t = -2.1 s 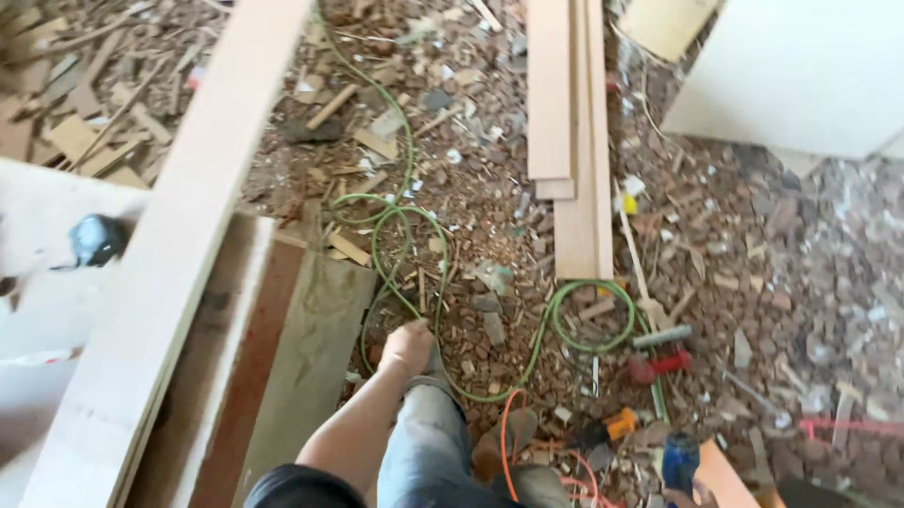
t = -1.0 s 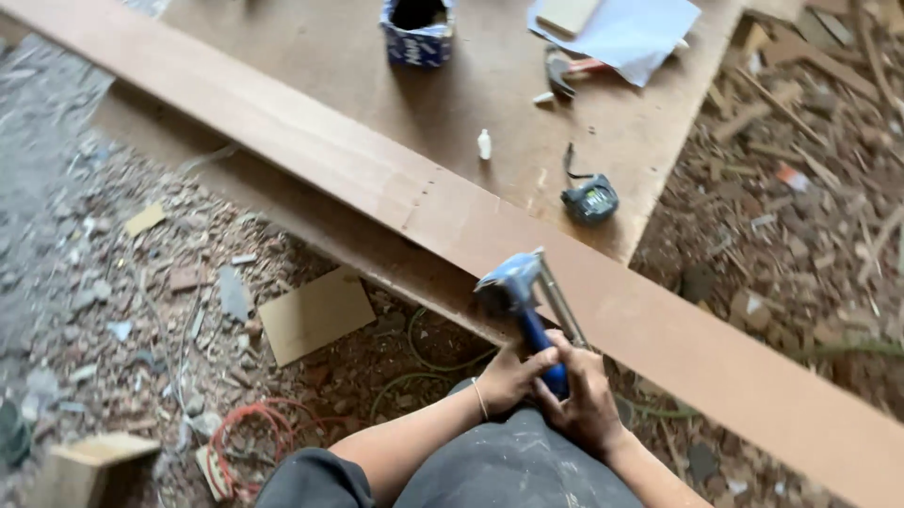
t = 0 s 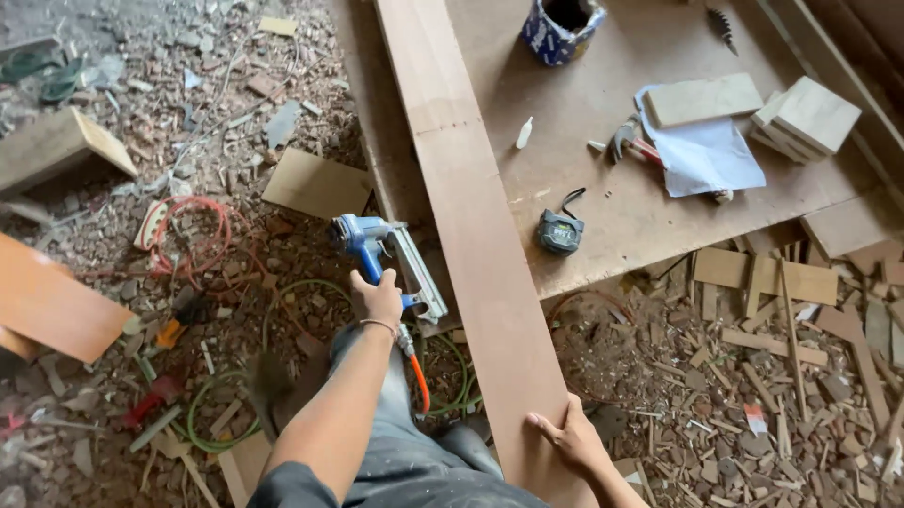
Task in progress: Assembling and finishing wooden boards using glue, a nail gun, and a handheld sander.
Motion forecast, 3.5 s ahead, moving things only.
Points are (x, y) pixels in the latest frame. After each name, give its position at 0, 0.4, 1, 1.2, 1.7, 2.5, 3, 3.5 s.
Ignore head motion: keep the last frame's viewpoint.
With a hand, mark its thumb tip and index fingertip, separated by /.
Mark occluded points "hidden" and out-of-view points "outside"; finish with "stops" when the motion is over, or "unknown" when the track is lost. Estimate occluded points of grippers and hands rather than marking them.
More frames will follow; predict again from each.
blue pneumatic nail gun: (384, 265) (507, 266) (356, 235) (358, 189) (486, 123) (343, 364) (388, 456) outside
long reddish plywood board: (494, 289) (482, 276) (482, 276) (495, 293) (515, 327) (512, 325) (545, 448) outside
orange air hose: (421, 384) (416, 398) (87, 315) (252, 311) (278, 213) (132, 378) (233, 443) outside
left hand: (393, 267)/(367, 266) (490, 323)/(491, 278) (343, 296)/(345, 306) (353, 259)/(351, 259) (461, 172)/(452, 164) (310, 431)/(306, 417) outside outside
right hand: (533, 411)/(563, 389) (476, 321)/(497, 284) (407, 310)/(434, 279) (483, 404)/(531, 369) (508, 503)/(563, 446) (503, 490)/(560, 430) outside outside

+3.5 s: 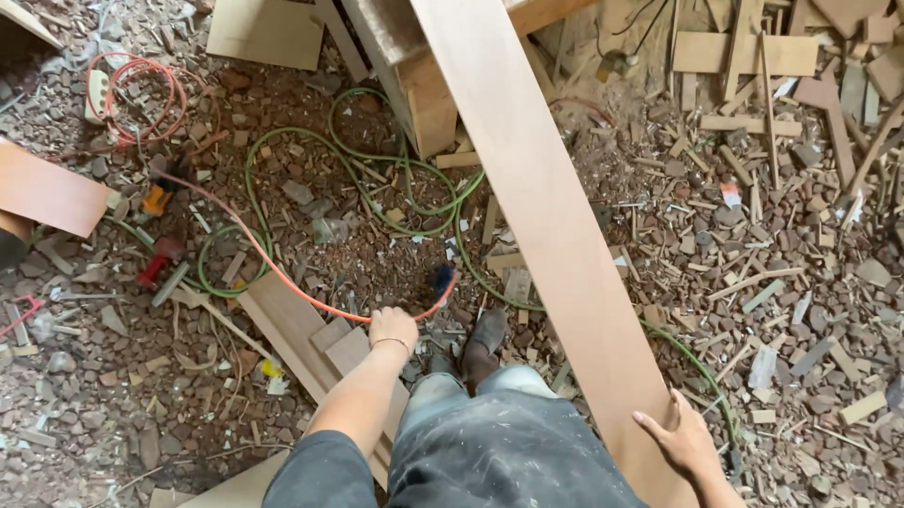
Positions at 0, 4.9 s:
orange air hose: (304, 296) (649, 287)
left hand: (406, 324)/(403, 326) (555, 343)/(548, 339)

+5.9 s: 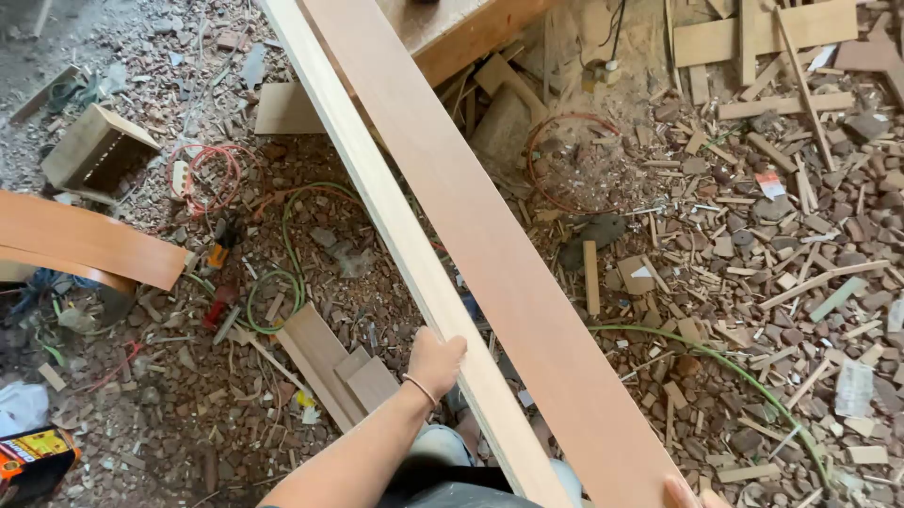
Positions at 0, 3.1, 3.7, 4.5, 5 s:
long reddish plywood board: (494, 261) (497, 273) (517, 303) (560, 358) (592, 408)
long pale plywood board: (421, 268) hidden (490, 268) (530, 376) (568, 447)
left hand: (460, 339)/(456, 343) (504, 283)/(488, 296) (527, 311)/(528, 319) (496, 273)/(493, 290) (488, 269)/(488, 267)

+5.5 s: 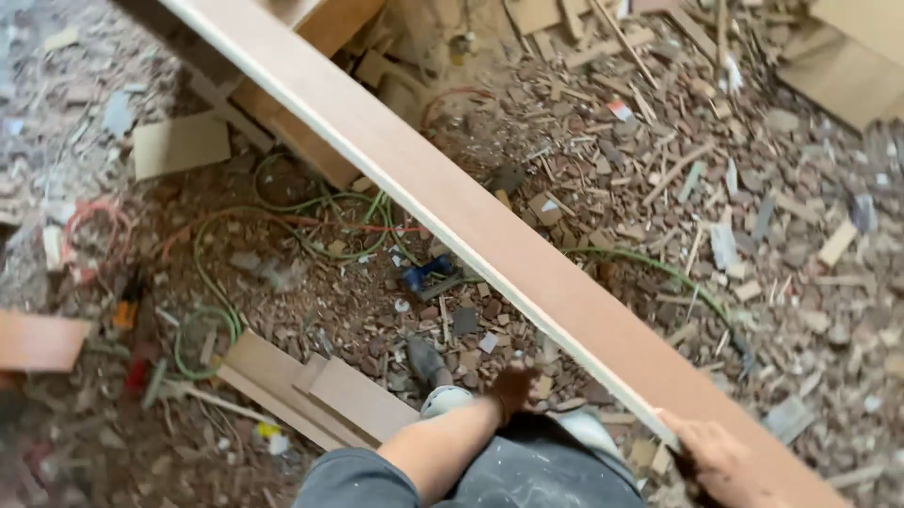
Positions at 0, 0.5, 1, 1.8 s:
long reddish plywood board: (516, 254) (536, 253) (494, 264) (482, 272)
long pale plywood board: (473, 268) (509, 268) (508, 243) (473, 233)
left hand: (538, 364)/(538, 370) (618, 380)/(626, 386) (552, 334)/(554, 335) (459, 263)/(474, 271)
right hand: (718, 472)/(704, 445) (686, 417)/(661, 368) (631, 328)/(606, 292) (591, 336)/(570, 294)

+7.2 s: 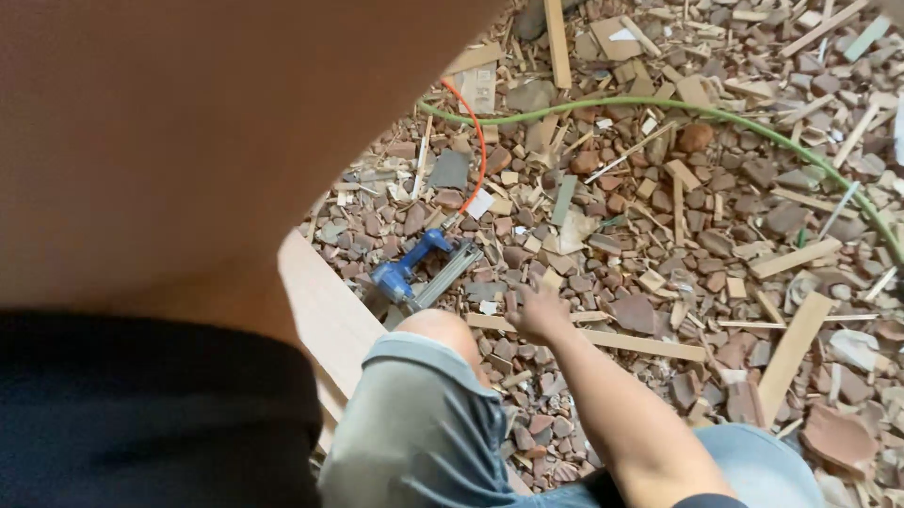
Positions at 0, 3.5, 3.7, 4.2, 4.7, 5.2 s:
right hand: (507, 309)/(522, 279) outside outside outside outside outside

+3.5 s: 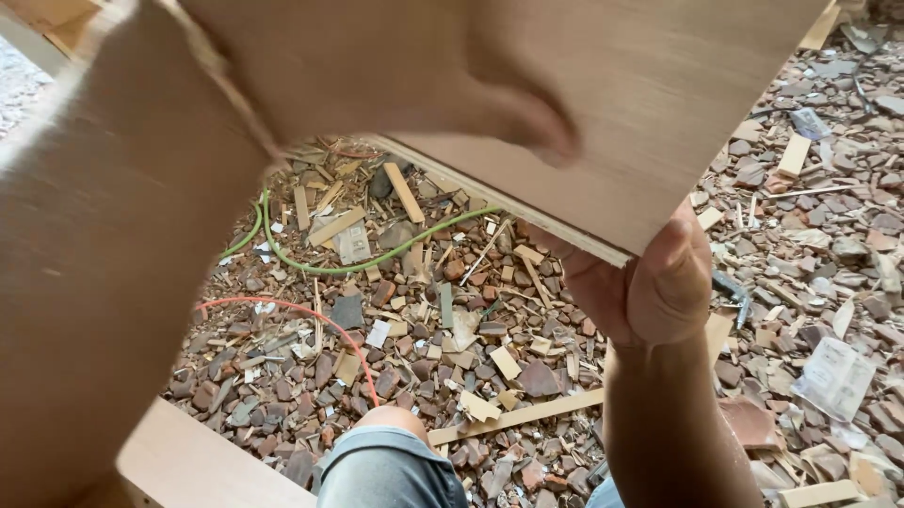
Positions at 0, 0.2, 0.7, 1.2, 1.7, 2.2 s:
long reddish plywood board: (565, 233) (590, 236) (623, 264) (622, 266) (688, 168) (686, 156)
long pale plywood board: (650, 106) (697, 91) (694, 146) (703, 146) (666, 147) (665, 139)
right hand: (680, 234)/(602, 184) (685, 224)/(604, 175) (676, 234)/(617, 166) (673, 247)/(645, 135) (650, 235)/(660, 107) (643, 241)/(668, 111)

